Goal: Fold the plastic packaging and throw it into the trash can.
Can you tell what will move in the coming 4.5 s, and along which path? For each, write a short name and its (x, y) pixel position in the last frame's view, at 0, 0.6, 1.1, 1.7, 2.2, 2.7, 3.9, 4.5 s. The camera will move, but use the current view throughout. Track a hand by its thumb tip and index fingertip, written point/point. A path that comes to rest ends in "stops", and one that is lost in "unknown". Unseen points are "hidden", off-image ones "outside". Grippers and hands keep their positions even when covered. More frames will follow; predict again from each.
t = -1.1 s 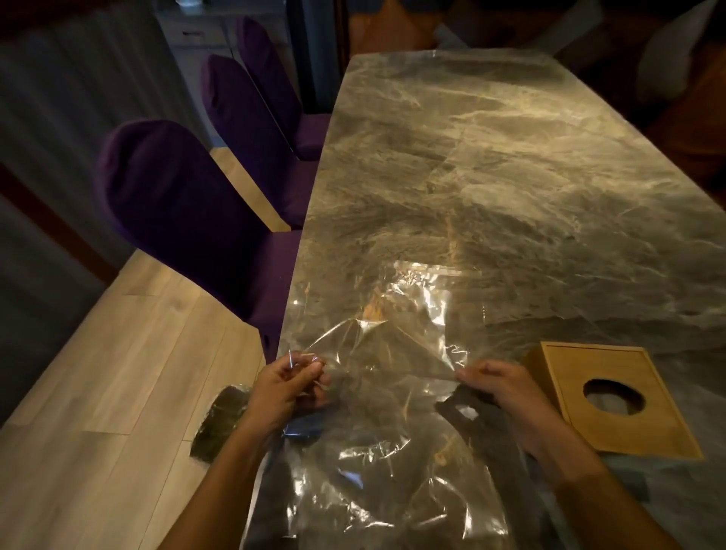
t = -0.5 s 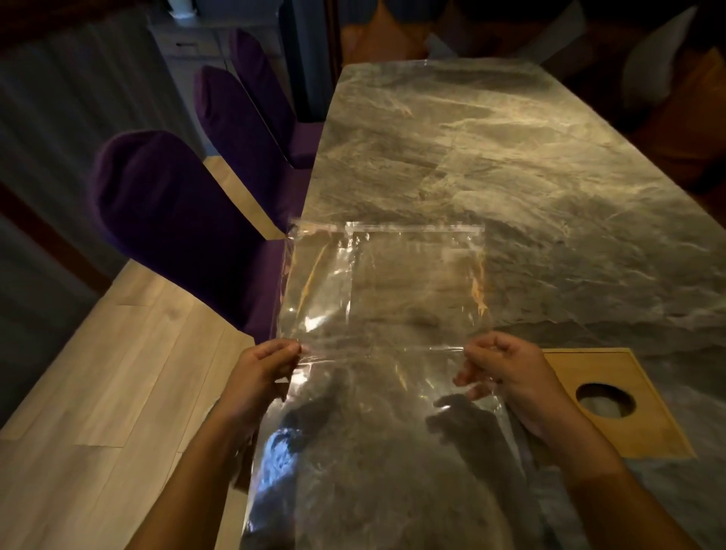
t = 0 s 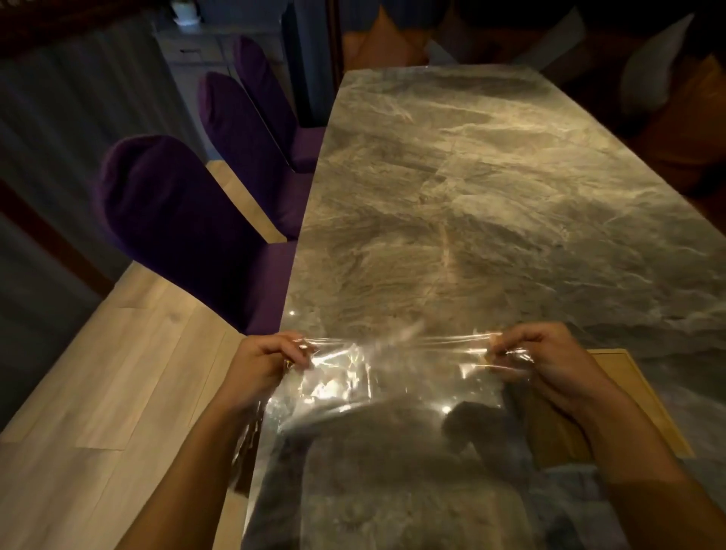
clear plastic packaging bag: (397, 403) (412, 394) (414, 378) (416, 394) (433, 307) (437, 324) (469, 386) (421, 301)
left hand: (296, 353)/(312, 368) (346, 339)/(352, 351) (329, 315)/(338, 317) (403, 299)/(413, 305) (385, 315)/(375, 287) (381, 338)/(382, 323) (425, 355)/(423, 313) (391, 292)/(397, 283)
right hand: (498, 357)/(491, 358) (514, 334)/(502, 330) (528, 337)/(511, 314) (456, 359)/(439, 328) (492, 309)/(489, 304) (494, 334)/(490, 335) (494, 328)/(474, 285) (491, 299)/(501, 225)

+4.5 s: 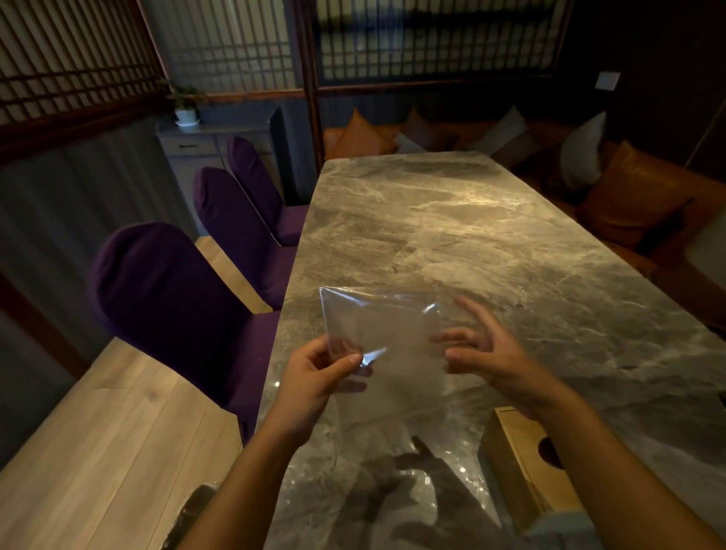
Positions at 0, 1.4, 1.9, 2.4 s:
clear plastic packaging bag: (386, 365) (147, 484) (194, 515) (207, 524)
left hand: (359, 358)/(363, 349) (118, 480)/(128, 467) (183, 515)/(190, 517) (202, 529)/(208, 524)
right hand: (441, 360)/(449, 294) (166, 477)/(168, 470) (199, 531)/(207, 517) outside/(216, 538)

